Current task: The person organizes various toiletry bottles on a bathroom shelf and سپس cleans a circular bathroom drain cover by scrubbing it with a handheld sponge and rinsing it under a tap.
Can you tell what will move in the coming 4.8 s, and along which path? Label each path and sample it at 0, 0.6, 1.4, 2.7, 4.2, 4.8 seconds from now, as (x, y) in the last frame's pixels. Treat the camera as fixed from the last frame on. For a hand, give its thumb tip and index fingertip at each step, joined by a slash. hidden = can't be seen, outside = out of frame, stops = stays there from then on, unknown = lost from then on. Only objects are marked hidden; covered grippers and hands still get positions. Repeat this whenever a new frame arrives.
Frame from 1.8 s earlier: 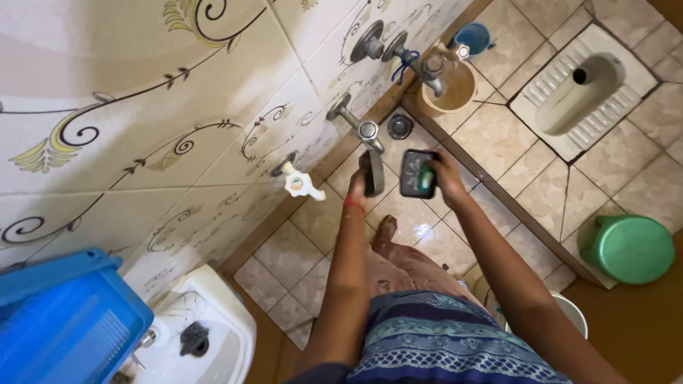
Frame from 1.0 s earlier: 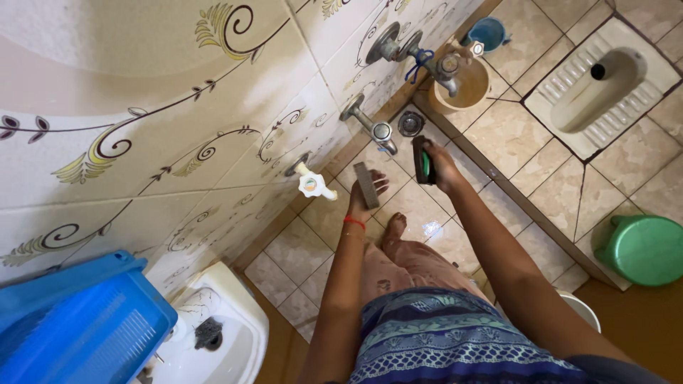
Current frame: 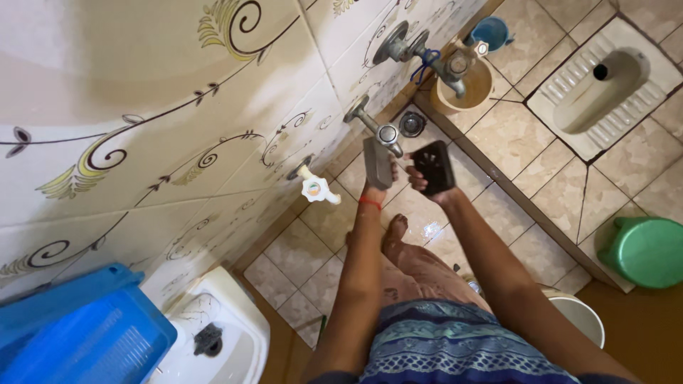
brown woven-pattern soap box lid: (377, 163) (387, 157) (397, 198) (399, 195) (402, 183) (422, 175)
dark soap box base with green soap: (433, 167) (412, 157) (442, 171) (461, 162) (446, 170) hidden
round chrome tap knob: (387, 134) (381, 120) (382, 135) stops
left hand: (372, 147)/(393, 155) (383, 130)/(378, 110) (402, 179)/(421, 166) (403, 165)/(418, 153) (386, 162)/(400, 145) (436, 155)/(415, 140)
right hand: (426, 152)/(409, 160) (402, 135)/(385, 150) (446, 155)/(433, 153) (466, 176)/(480, 166) (465, 171)/(440, 158) (437, 163)/(420, 148)

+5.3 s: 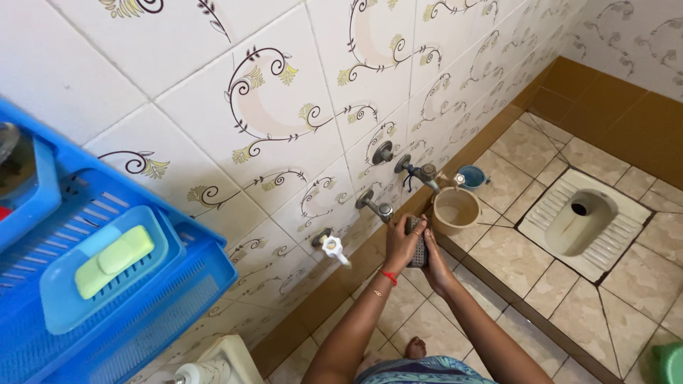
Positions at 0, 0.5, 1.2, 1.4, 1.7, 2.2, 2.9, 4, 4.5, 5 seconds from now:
brown woven-pattern soap box lid: (416, 243) (417, 241) (407, 250) (401, 248) (385, 248) (344, 311) outside outside outside outside
dark soap box base with green soap: hidden hidden hidden hidden hidden (363, 320) outside outside outside outside
left hand: (425, 223)/(414, 218) (427, 229)/(413, 222) (414, 244)/(395, 229) (406, 237)/(393, 223) (377, 223)/(388, 217) (321, 313)/(341, 302) outside outside outside outside
right hand: (429, 232)/(422, 221) (432, 235)/(407, 231) (420, 240)/(397, 237) (413, 243)/(391, 238) (391, 254)/(382, 234) (334, 347)/(351, 293) outside outside outside outside

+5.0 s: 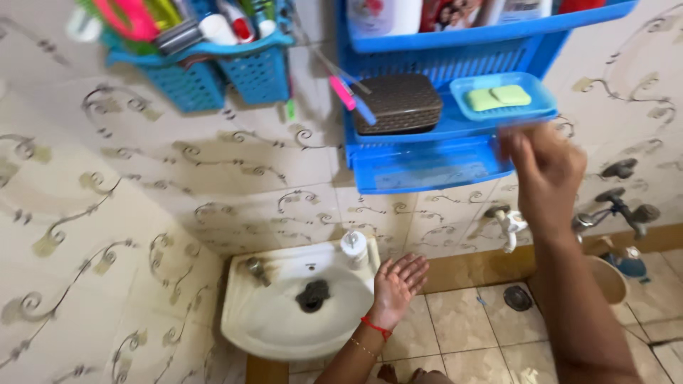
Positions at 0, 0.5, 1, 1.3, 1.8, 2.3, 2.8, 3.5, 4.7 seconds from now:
small blue bottle: hidden hidden outside outside outside outside outside outside (596, 367)
dark bottle with black cap: hidden hidden hidden outside outside outside outside outside (621, 289)
clear green bottle with purple cap: hidden hidden hidden outside outside outside outside outside (635, 283)
left hand: (391, 260)/(413, 256) (509, 329)/(529, 333) outside outside outside outside outside outside (586, 293)/(592, 275)
right hand: (513, 141)/(503, 146) (523, 325)/(528, 308) outside outside outside outside outside outside (598, 357)/(592, 353)

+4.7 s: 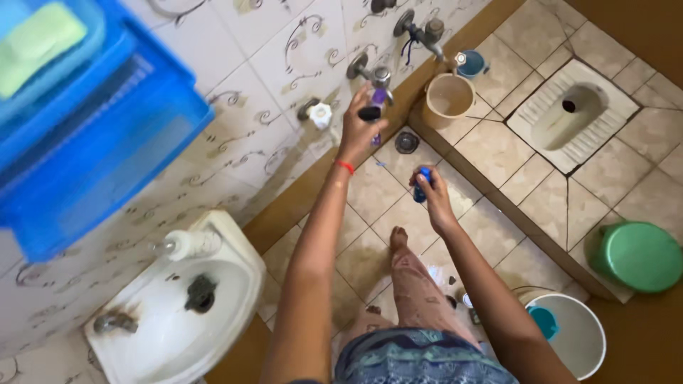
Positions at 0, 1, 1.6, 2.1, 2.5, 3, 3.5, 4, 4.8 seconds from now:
small blue bottle: (423, 185) hidden hidden (398, 93) (410, 99) (434, 93) (433, 95) (415, 100) hidden
dark bottle with black cap: (370, 117) outside (387, 7) (389, 60) (383, 60) hidden hidden hidden (371, 73)
clear green bottle with purple cap: (379, 100) outside outside (389, 34) (393, 62) (418, 41) (418, 43) (406, 70) (376, 60)
left hand: (384, 122)/(379, 100) (408, 74)/(396, 57) (399, 87)/(383, 64) (396, 116)/(391, 101) (391, 106)/(392, 103) (401, 81)/(400, 84) (407, 87)/(406, 85) (395, 94)/(396, 97) (390, 114)/(383, 111)
right hand: (419, 176)/(416, 174) (389, 101)/(381, 95) (381, 96)/(378, 96) (389, 100)/(384, 96) (390, 98)/(387, 95) (418, 83)/(418, 83) (417, 85)/(417, 83) (405, 99)/(404, 96) (374, 93)/(390, 92)

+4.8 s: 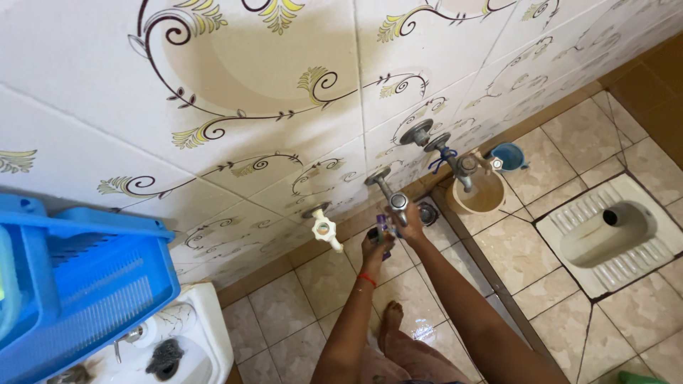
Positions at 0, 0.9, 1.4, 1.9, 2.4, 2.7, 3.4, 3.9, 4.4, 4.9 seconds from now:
small blue bottle: hidden (412, 209) (419, 230) (336, 284) (228, 351) outside outside outside outside outside
dark bottle with black cap: (375, 236) (377, 244) (378, 250) (310, 294) (205, 338) (154, 359) outside outside outside outside
clear green bottle with purple cap: (383, 227) (387, 239) (389, 246) (323, 288) (220, 333) (170, 354) outside outside outside outside
round chrome tap knob: (398, 201) (396, 200) (377, 189) stops
left hand: (395, 235)/(389, 227) (417, 215)/(414, 209) (401, 252)/(395, 242) (339, 304)/(331, 283) (236, 346)/(223, 326) (188, 372)/(176, 350) outside/(132, 375) outside outside outside
right hand: (385, 206)/(402, 209) (402, 210)/(397, 192) (407, 217)/(412, 213) (331, 272)/(332, 266) (223, 330)/(228, 324) (126, 354)/(126, 345) outside outside outside outside

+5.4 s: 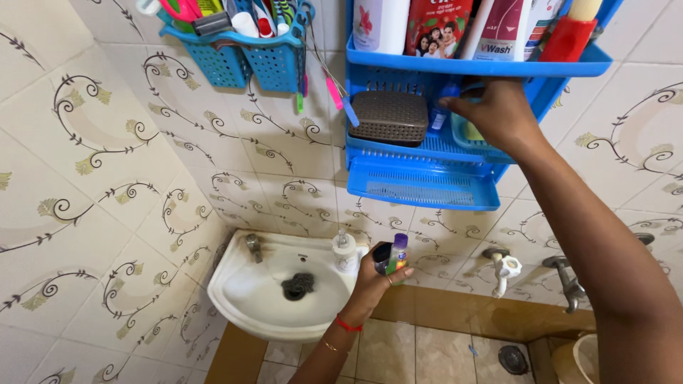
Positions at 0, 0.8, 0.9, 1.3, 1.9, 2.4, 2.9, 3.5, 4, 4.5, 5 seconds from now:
dark bottle with black cap: (382, 256) (413, 203) (418, 192) (432, 116) (435, 100) (435, 104) hidden hidden (435, 82) stops
clear green bottle with purple cap: (397, 255) (435, 204) (450, 189) (508, 166) (491, 151) (466, 131) (441, 123) (430, 115) stops
left hand: (412, 271)/(404, 256) (451, 225)/(441, 198) (452, 209)/(441, 184) (444, 136)/(443, 94) (452, 114)/(441, 69) (433, 113)/(438, 88) (418, 133)/(424, 106) (439, 120)/(427, 76) (419, 161)/(415, 129) (410, 169)/(400, 131) (418, 212)/(421, 191)
right hand: (444, 104)/(458, 79) (440, 196)/(430, 182) (462, 175)/(453, 162) (536, 149)/(533, 131) (510, 139)/(507, 115) (476, 122)/(484, 100) (441, 119)/(449, 91) (446, 100)/(450, 79) (480, 114)/(477, 96) (486, 148)/(495, 139) (573, 191)/(580, 201)

